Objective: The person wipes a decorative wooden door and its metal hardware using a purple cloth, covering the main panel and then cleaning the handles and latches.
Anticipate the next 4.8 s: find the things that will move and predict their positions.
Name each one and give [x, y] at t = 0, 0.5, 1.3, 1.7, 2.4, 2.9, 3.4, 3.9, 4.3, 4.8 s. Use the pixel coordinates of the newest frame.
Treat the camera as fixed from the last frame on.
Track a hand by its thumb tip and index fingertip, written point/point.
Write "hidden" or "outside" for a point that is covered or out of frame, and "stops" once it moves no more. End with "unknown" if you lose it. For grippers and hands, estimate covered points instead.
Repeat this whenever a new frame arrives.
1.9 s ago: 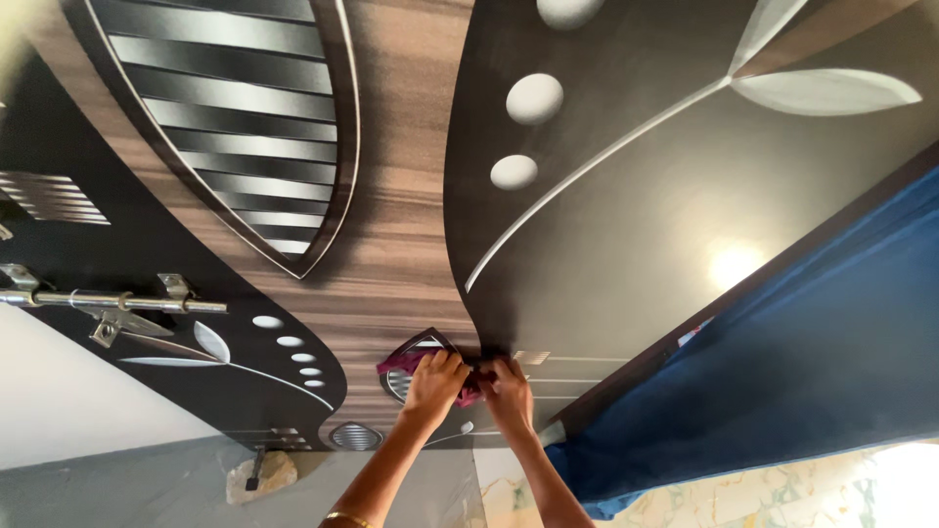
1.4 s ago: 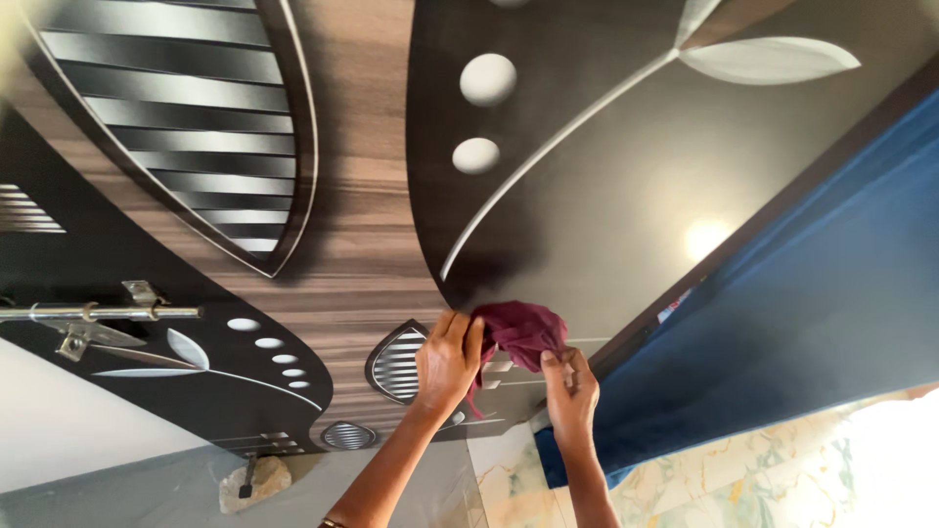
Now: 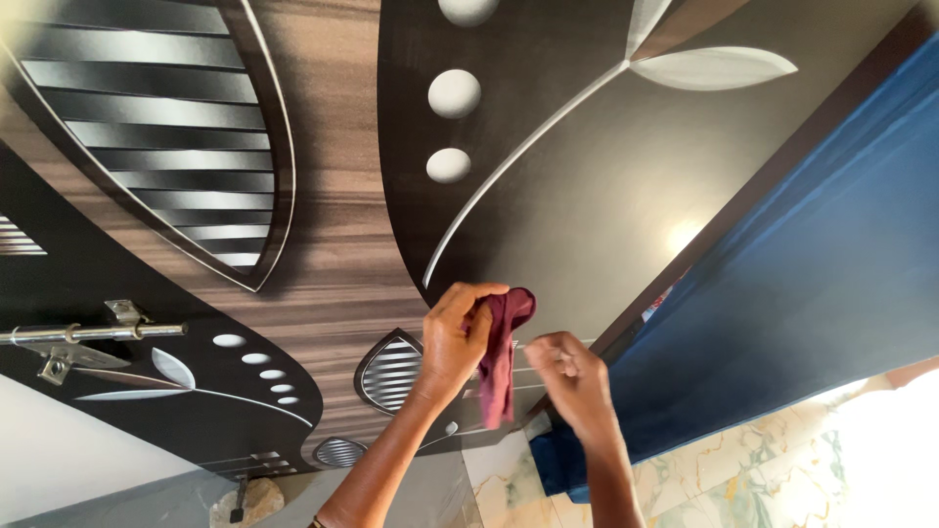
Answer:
purple cloth: [499, 349] [541, 348] [571, 161] [590, 169] [571, 241] [466, 182] [523, 249] [629, 275] [606, 324] [551, 328]
left hand: [485, 305]/[503, 288] [490, 309]/[502, 297] [572, 223]/[585, 153] [579, 232]/[599, 180] [557, 302]/[576, 248] [422, 218]/[415, 162] [479, 268]/[484, 232] [570, 294]/[606, 265] [571, 331]/[607, 309] [491, 333]/[524, 310]
right hand: [526, 350]/[527, 347] [603, 317]/[596, 304] [538, 165]/[562, 114] [546, 183]/[581, 145] [538, 249]/[557, 224] [416, 189]/[427, 140] [483, 259]/[500, 235] [586, 277]/[616, 262] [580, 321]/[610, 310] [509, 328]/[536, 306]

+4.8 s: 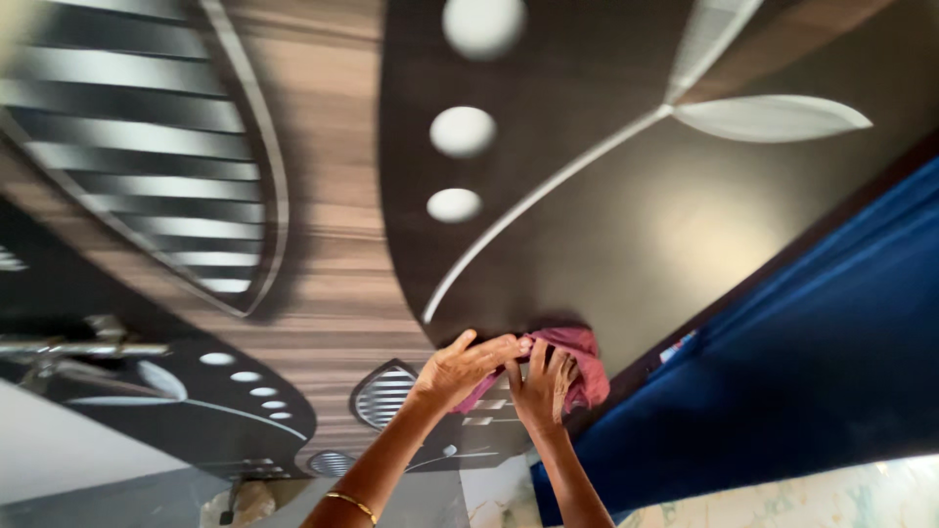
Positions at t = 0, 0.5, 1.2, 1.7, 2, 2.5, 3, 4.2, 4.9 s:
purple cloth: [555, 365] [478, 269] [436, 67] [368, 128] [371, 211] [324, 233] outside [142, 299] [163, 313]
left hand: [488, 365]/[524, 344] [408, 291]/[401, 232] [287, 86]/outside [283, 192]/[223, 94] [297, 254]/[250, 169] [254, 291]/[223, 210] outside [38, 327]/[21, 293] [8, 318]/outside
right hand: [508, 360]/[540, 337] [397, 267]/[411, 211] outside [235, 153]/[209, 33] [275, 223]/[264, 135] [265, 252]/[265, 163] outside [131, 304]/[98, 266] [135, 309]/[121, 277]

